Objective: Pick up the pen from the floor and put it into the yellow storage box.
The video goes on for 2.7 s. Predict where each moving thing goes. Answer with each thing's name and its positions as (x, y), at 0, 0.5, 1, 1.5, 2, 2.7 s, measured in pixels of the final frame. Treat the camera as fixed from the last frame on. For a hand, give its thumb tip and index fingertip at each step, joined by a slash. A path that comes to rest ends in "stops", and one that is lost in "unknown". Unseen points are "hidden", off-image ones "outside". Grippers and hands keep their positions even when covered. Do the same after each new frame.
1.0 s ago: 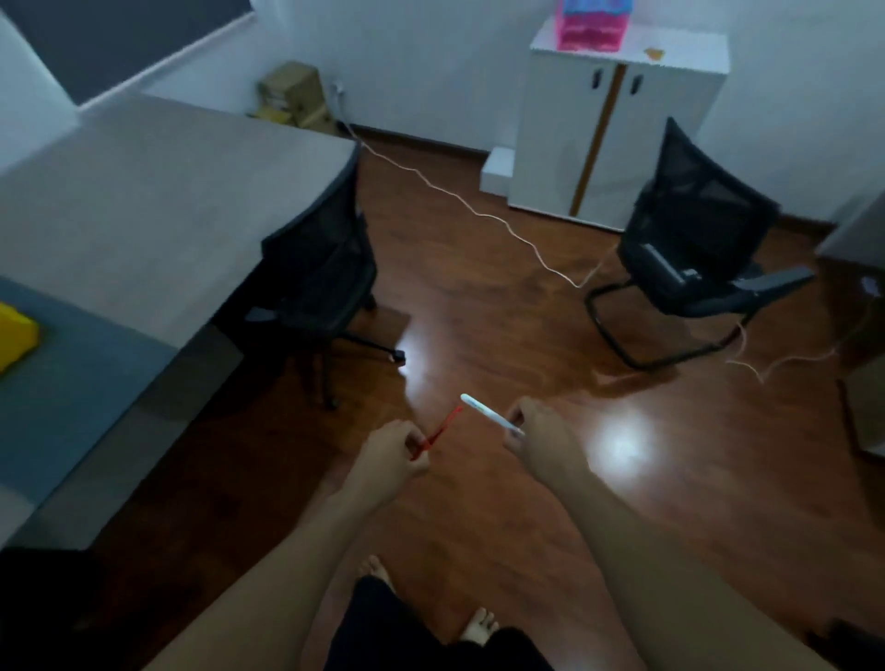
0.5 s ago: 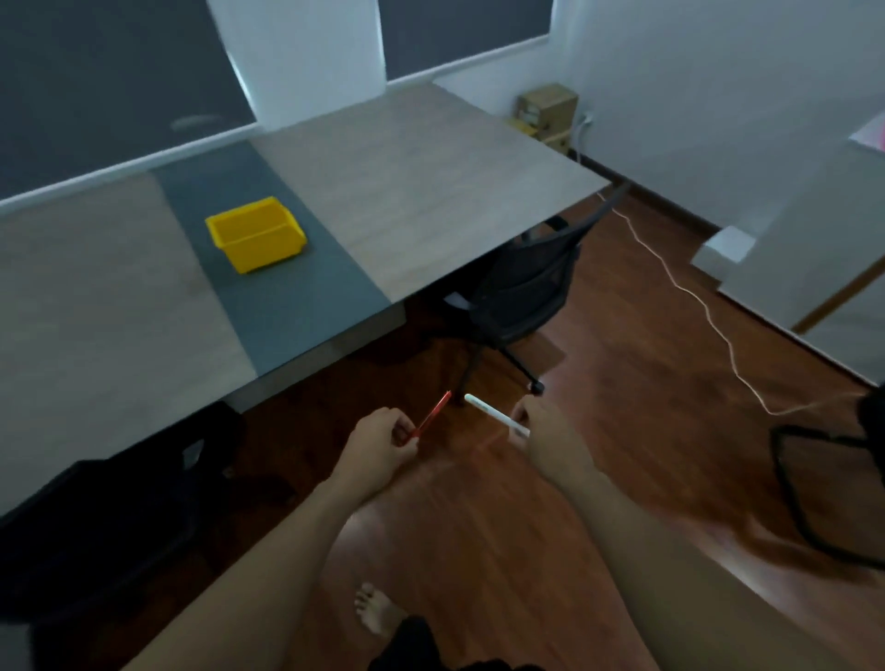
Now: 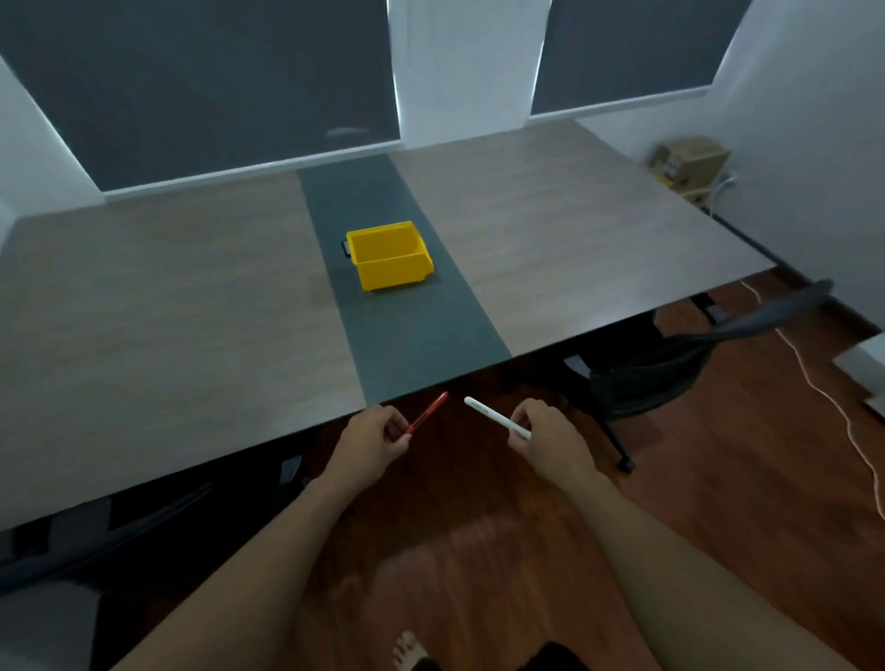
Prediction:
red pen: (425, 415) (394, 329) (388, 268) (365, 233) (377, 235) (380, 242)
white pen: (498, 418) (456, 325) (441, 250) (410, 225) (404, 232) (393, 241)
left hand: (409, 438)/(406, 434) (382, 350)/(379, 348) (378, 287)/(377, 287) (351, 245)/(351, 245) (366, 240)/(367, 241) (368, 245)/(365, 242)
right hand: (511, 435)/(517, 428) (469, 335)/(471, 330) (453, 257)/(455, 254) (419, 231)/(420, 228) (406, 228)/(405, 230) (406, 228)/(406, 229)

